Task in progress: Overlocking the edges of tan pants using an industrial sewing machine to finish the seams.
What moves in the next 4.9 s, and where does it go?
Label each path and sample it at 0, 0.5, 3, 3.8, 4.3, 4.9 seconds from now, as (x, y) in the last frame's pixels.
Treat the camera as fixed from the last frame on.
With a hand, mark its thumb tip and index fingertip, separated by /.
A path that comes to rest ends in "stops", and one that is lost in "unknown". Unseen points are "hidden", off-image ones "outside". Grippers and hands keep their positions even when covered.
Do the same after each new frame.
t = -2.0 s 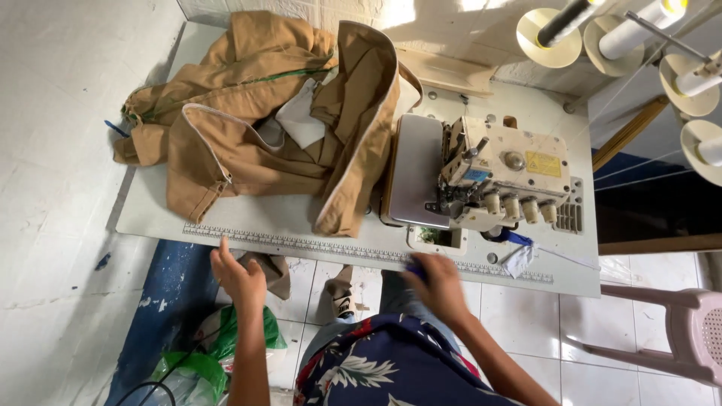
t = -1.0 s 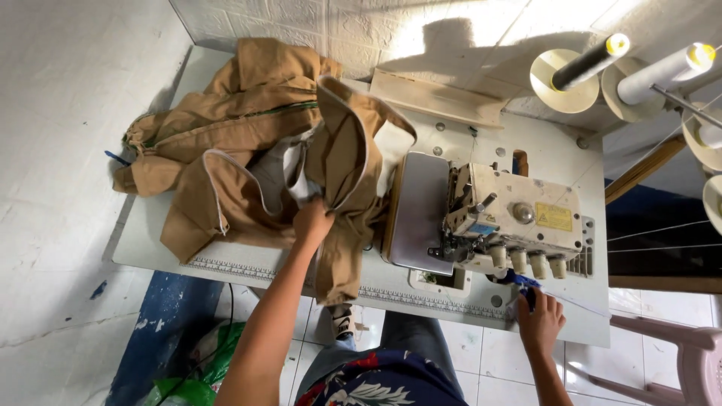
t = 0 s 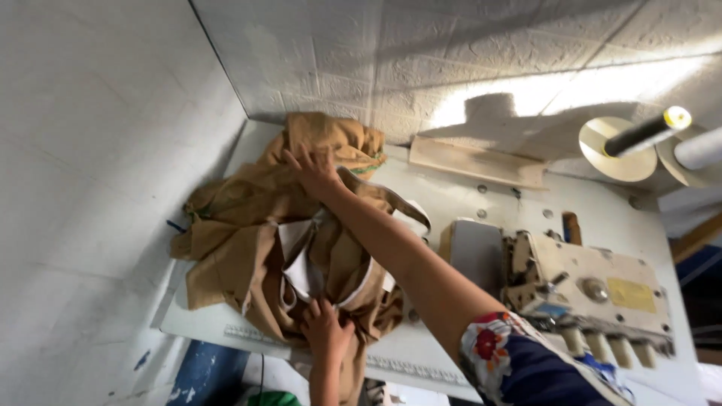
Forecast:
tan pants with green-edged seams: (282, 175) (305, 91) (354, 297) (380, 324) (385, 332) (395, 340)
tan pants with white overlocked edges: (310, 265) (322, 266) hidden (341, 223) stops
left hand: (351, 322)/(326, 299) (336, 298)/(318, 283) (226, 235)/(237, 232) (470, 308)/(479, 305) (513, 346)/(507, 341) (542, 358)/(545, 351)
right hand: (303, 180)/(290, 154) (344, 121)/(334, 99) (519, 399)/(525, 401) (498, 394)/(491, 396) (500, 396)/(491, 399) (524, 389)/(508, 381)

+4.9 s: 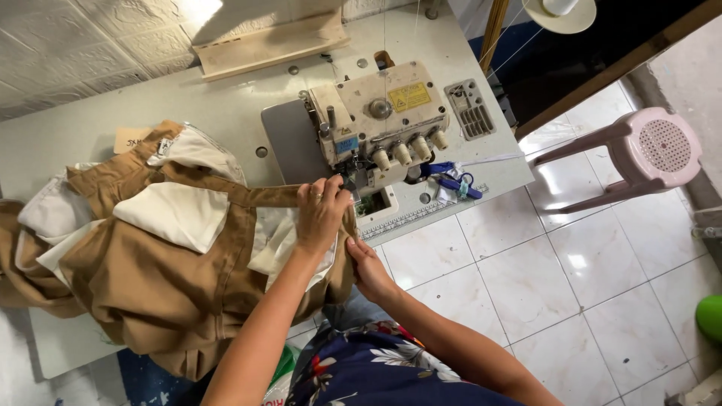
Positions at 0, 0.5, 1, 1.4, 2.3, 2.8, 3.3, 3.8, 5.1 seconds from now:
tan pants with green-edged seams: (209, 265) (212, 257) (211, 259) (214, 260) (216, 262) (216, 267) (217, 271) (222, 274) (218, 262)
left hand: (350, 203)/(343, 196) (348, 215)/(346, 196) (347, 211)/(350, 194) (348, 207)/(350, 192) (346, 204)/(347, 192) (346, 211)/(348, 200) (347, 212)/(350, 199) (347, 222)/(352, 210) (342, 214)/(351, 199)
right hand: (345, 235)/(335, 237) (348, 235)/(337, 238) (348, 228)/(338, 230) (354, 229)/(344, 230) (352, 230)/(344, 235) (353, 231)/(344, 234) (357, 229)/(347, 230) (364, 232)/(358, 244) (362, 245)/(363, 253)

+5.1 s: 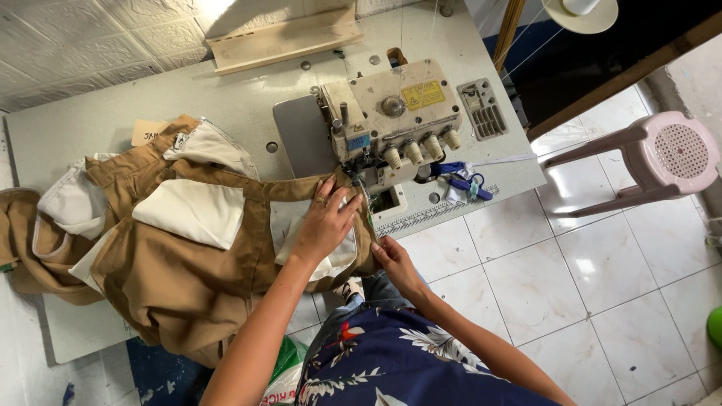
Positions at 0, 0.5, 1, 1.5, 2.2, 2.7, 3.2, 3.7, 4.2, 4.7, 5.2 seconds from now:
tan pants with green-edged seams: (228, 257) (232, 251) (234, 240) (237, 228) (238, 222) (239, 223) (242, 226) (242, 233) (244, 224) stops
left hand: (353, 212)/(361, 198) (350, 201)/(356, 191) (346, 181)/(343, 176) (341, 166)/(336, 161) (331, 152)/(328, 145) (324, 147)/(325, 137) (228, 248)/(181, 256) (169, 273)/(148, 276) (157, 255)/(136, 253) (157, 251)/(133, 248) (335, 171)/(340, 159)
right hand: (371, 244)/(371, 252) (372, 236)/(372, 243) (370, 217)/(370, 224) (365, 203)/(364, 210) (363, 209)/(361, 216) (361, 229)/(364, 236) (364, 243)/(368, 249) (360, 266)/(364, 280) (367, 252)/(362, 260) (366, 239)/(369, 248) (369, 239)/(365, 244)

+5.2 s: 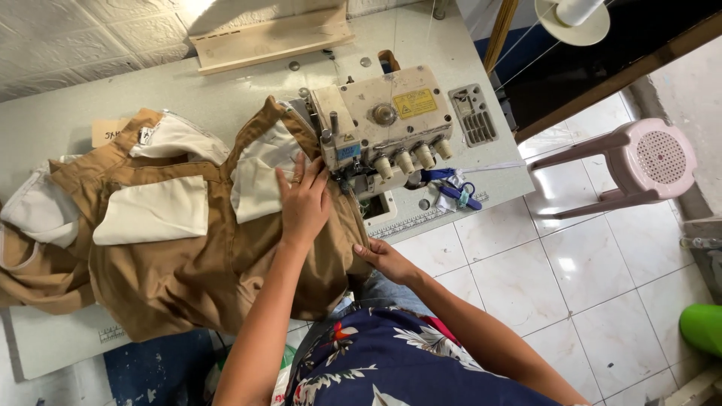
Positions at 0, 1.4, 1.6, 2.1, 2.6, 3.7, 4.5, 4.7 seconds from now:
tan pants with green-edged seams: (226, 231) (228, 214) (229, 217) (235, 224) (208, 241) (200, 227) (204, 215) (203, 210)
left hand: (324, 183)/(329, 170) (312, 140)/(312, 119) (301, 149)/(300, 129) (223, 276)/(202, 278) (50, 217)/(44, 210) (325, 184)/(325, 169) (314, 157)/(315, 139) (312, 148)/(311, 130)
right hand: (359, 249)/(354, 254) (350, 229)/(350, 240) (350, 246)/(353, 255) (354, 263)/(355, 266) (344, 294)/(343, 306) (355, 276)/(359, 285) (356, 250)/(365, 262) (356, 241)/(365, 254)

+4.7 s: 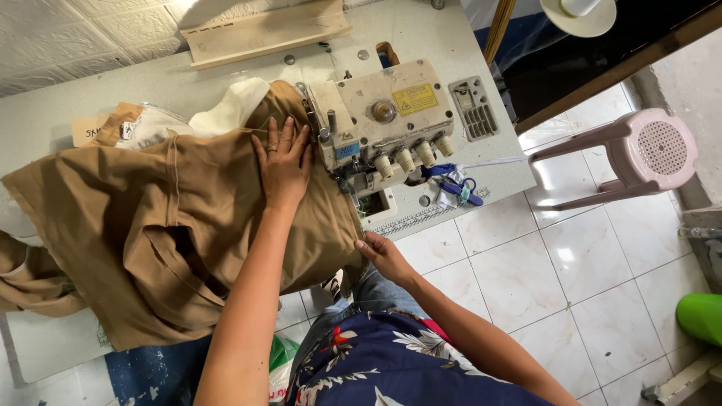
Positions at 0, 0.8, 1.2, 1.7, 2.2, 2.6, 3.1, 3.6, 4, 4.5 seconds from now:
tan pants with green-edged seams: (197, 214) (195, 202) (194, 201) (197, 186) (198, 181) (190, 184) (187, 189) (187, 193) stops
left hand: (310, 147)/(308, 129) (309, 146)/(308, 123) (324, 157)/(319, 137) (316, 129)/(312, 107) (311, 134)/(311, 114) (319, 142)/(312, 117) (315, 139)/(309, 114) (315, 143)/(310, 117) (313, 145)/(311, 118) (327, 164)/(321, 136)
right hand: (356, 243)/(365, 255) (364, 241)/(369, 251) (365, 236)/(368, 247) (356, 221)/(361, 233) (356, 239)/(370, 248) (356, 239)/(368, 247) (345, 210)/(347, 205) (366, 216)/(371, 210) (350, 221)/(356, 220) (363, 243)/(368, 242)

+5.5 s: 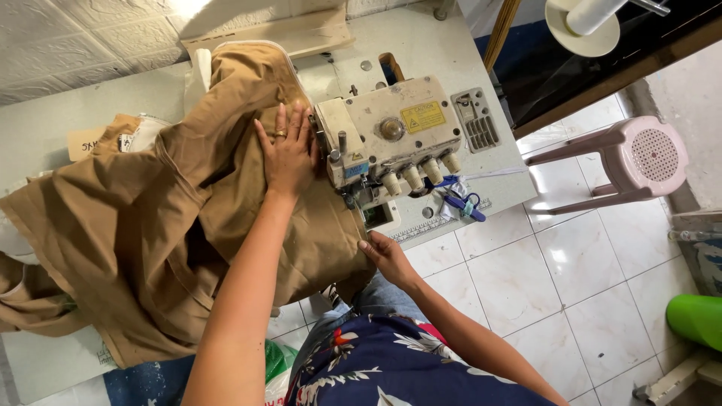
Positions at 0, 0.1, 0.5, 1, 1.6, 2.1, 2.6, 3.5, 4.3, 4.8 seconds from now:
tan pants with green-edged seams: (186, 203) (189, 201) (189, 197) (190, 203) (197, 203) (201, 195) (200, 200) (197, 198) stops
left hand: (316, 141)/(311, 112) (313, 135)/(308, 104) (300, 109)/(299, 101) (326, 166)/(318, 137) (307, 123)/(303, 99) (323, 173)/(323, 146) (322, 154)/(320, 131) (329, 178)/(323, 153) (309, 135)/(306, 110) (340, 193)/(335, 172)
right hand: (359, 244)/(369, 256) (357, 240)/(367, 251) (359, 248)/(370, 256) (364, 260)/(377, 271) (359, 249)/(374, 260) (365, 262)/(375, 270) (368, 256)/(376, 263) (364, 260)/(370, 268) (357, 239)/(360, 249) (357, 227)/(354, 236)

